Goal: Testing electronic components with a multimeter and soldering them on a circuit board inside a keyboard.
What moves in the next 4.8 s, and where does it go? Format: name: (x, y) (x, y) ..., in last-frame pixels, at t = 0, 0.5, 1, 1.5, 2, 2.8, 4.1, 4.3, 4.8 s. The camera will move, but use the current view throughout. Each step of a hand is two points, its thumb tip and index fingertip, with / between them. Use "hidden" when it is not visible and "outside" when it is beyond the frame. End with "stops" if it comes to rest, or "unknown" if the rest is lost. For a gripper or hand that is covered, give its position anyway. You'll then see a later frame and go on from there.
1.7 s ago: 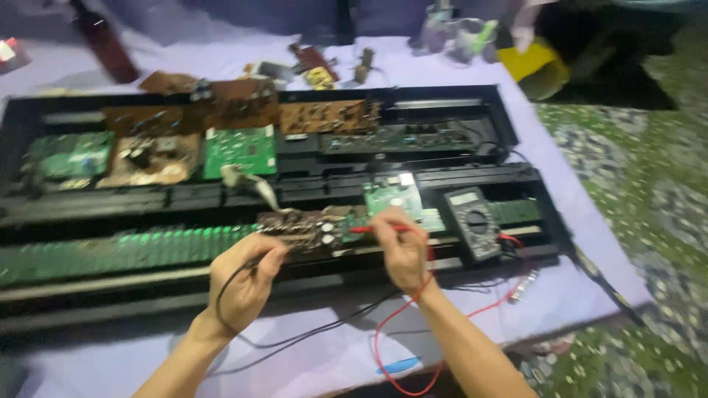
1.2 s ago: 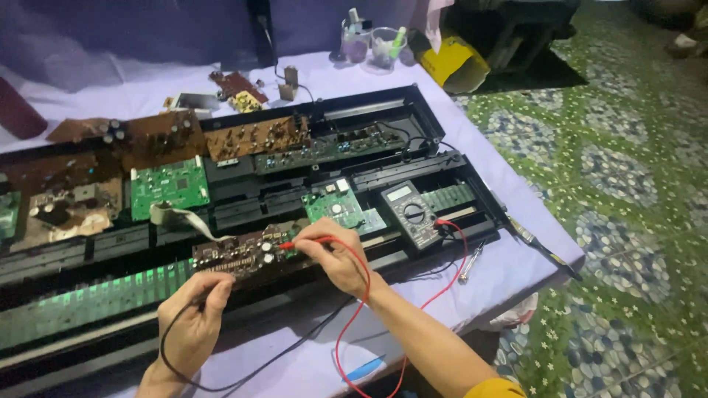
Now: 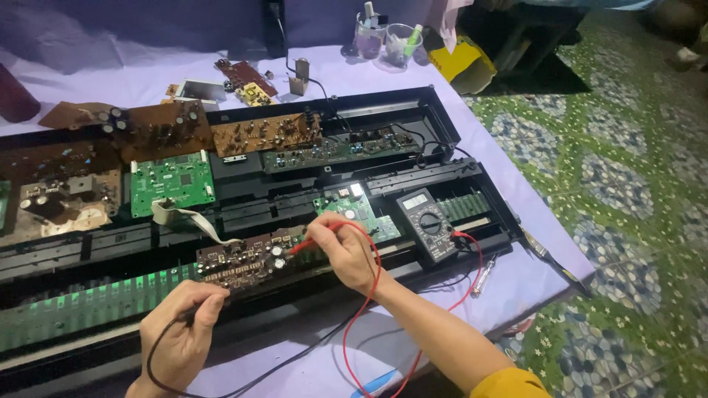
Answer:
red multimeter probe: (313, 238) (303, 246) (306, 248) (311, 241) (314, 241) (309, 249) (302, 249) stops
black multimeter probe: (199, 307) (192, 299) (182, 294) (188, 293) (191, 296) (202, 299) (191, 298) stops
left hand: (215, 295)/(226, 299) (211, 288)/(217, 299) (198, 277)/(210, 284) (200, 279)/(213, 281) (209, 283)/(219, 280) (219, 287)/(229, 279) (207, 283)/(220, 279) stops
right hand: (314, 226)/(309, 240) (311, 237)/(310, 241) (314, 231)/(308, 242) (316, 229)/(310, 237) (321, 224)/(314, 237) (315, 235)/(309, 246) (305, 239)/(298, 244) stops

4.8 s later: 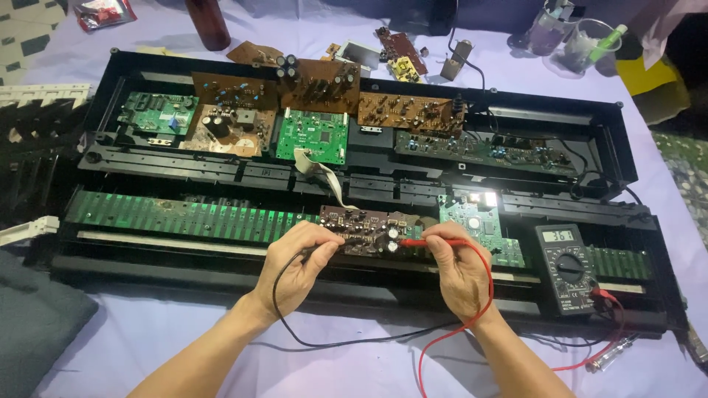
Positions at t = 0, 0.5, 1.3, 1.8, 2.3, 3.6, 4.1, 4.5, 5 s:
red multimeter probe: (425, 242) (426, 242) (390, 265) (392, 264) (386, 267) (391, 263) stops
left hand: (334, 239)/(344, 242) (331, 236)/(339, 243) (320, 238)/(326, 249) (319, 238)/(327, 248) (317, 238)/(323, 252) stops
right hand: (432, 234)/(422, 235) (433, 235)/(424, 235) (391, 274)/(386, 270) (391, 270)/(388, 270) (386, 279)/(381, 270) stops

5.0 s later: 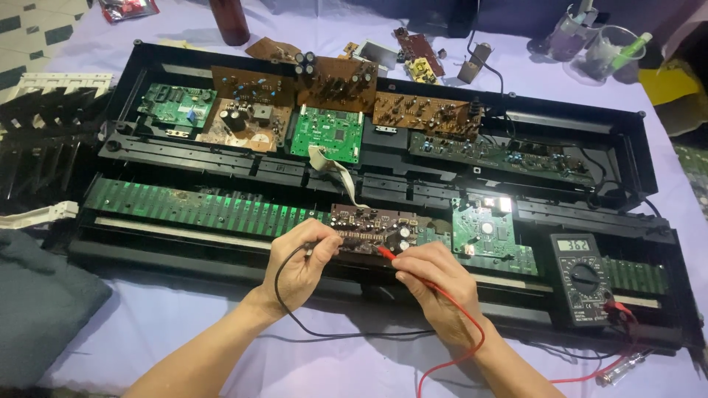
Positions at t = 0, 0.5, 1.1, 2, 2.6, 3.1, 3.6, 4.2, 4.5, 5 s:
black multimeter probe: (319, 245) (316, 247) (315, 247) (310, 240) (309, 240) (309, 240) (309, 240) (304, 235) (308, 236) (308, 247)
left hand: (334, 238)/(335, 249) (332, 238)/(333, 251) (331, 238)/(332, 250) (321, 230)/(326, 245) (321, 231)/(323, 245) (321, 230)/(321, 246) (322, 230)/(322, 246) (316, 224)/(318, 246) (319, 226)/(323, 243) (321, 234)/(326, 251)

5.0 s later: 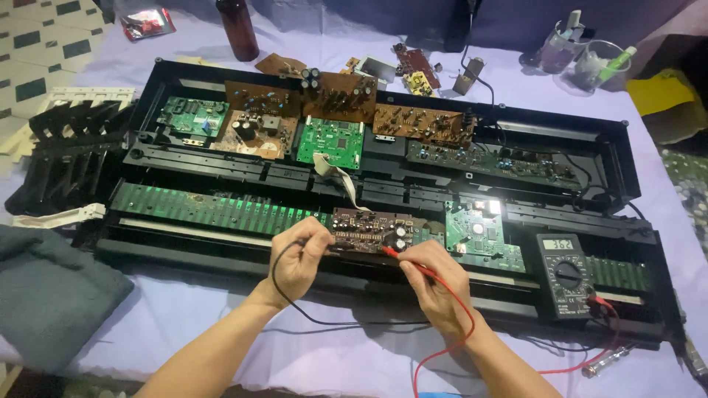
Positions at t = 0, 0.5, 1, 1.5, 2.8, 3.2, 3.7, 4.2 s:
red multimeter probe: (406, 261) (411, 261) (530, 322) (510, 347) (446, 343) stops
black multimeter probe: (313, 243) (327, 248) (448, 333) (441, 347) hidden hidden (399, 332) (399, 332)
clear-handled screwdriver: (605, 360) (605, 360) (605, 360) (605, 360) (605, 360) (603, 363) outside (544, 280)
left hand: (325, 232)/(329, 248) (346, 243)/(346, 254) (424, 344)/(452, 359) (431, 370)/(447, 363) (424, 347)/(419, 341) (429, 350)/(425, 343) (411, 293)/(406, 287) (395, 241)/(387, 227)
right hand: (403, 263)/(398, 262) (408, 259)/(400, 255) (520, 332)/(518, 321) (508, 351)/(507, 337) (613, 350)/(607, 343) (615, 374)/(608, 356) outside (546, 256)/(537, 262)

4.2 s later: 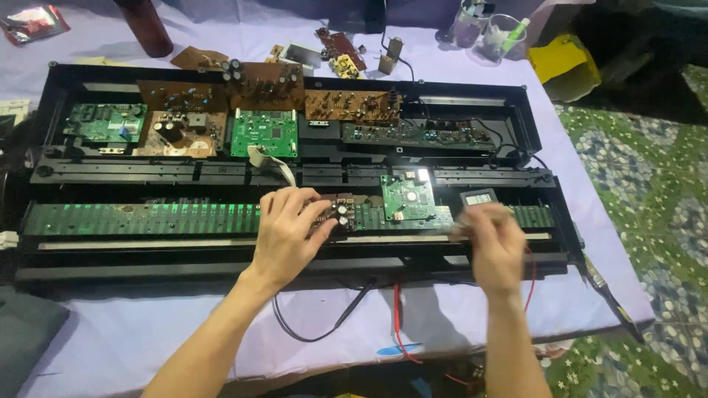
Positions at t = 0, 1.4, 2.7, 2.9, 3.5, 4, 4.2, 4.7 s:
clear-handled screwdriver: (462, 229) (409, 189) (399, 175) (399, 176) (386, 171) (367, 171) stops
left hand: (336, 218)/(327, 207) (255, 207)/(253, 203) (298, 237)/(292, 199) stops
right hand: (464, 210)/(458, 216) (420, 174)/(419, 178) (403, 171)/(409, 168) (404, 172)/(409, 169) (387, 170)/(391, 153) (367, 148)/(359, 161) (377, 141)/(363, 156) (359, 138)/(351, 171)

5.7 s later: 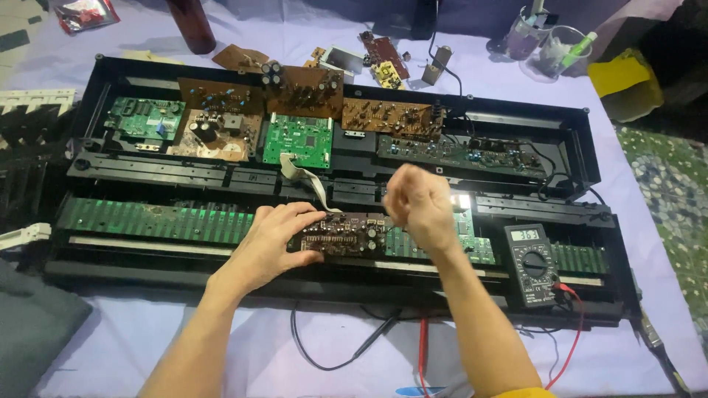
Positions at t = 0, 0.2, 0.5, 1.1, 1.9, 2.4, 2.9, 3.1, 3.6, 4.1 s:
right hand: (417, 167)/(394, 207) (428, 153)/(395, 172) (415, 166)/(392, 206) (416, 163)/(399, 203) (424, 162)/(396, 208) (384, 185)/(401, 188) (396, 180)/(399, 180) (397, 196)/(389, 187) (400, 184)/(397, 177) (399, 183)/(404, 178)

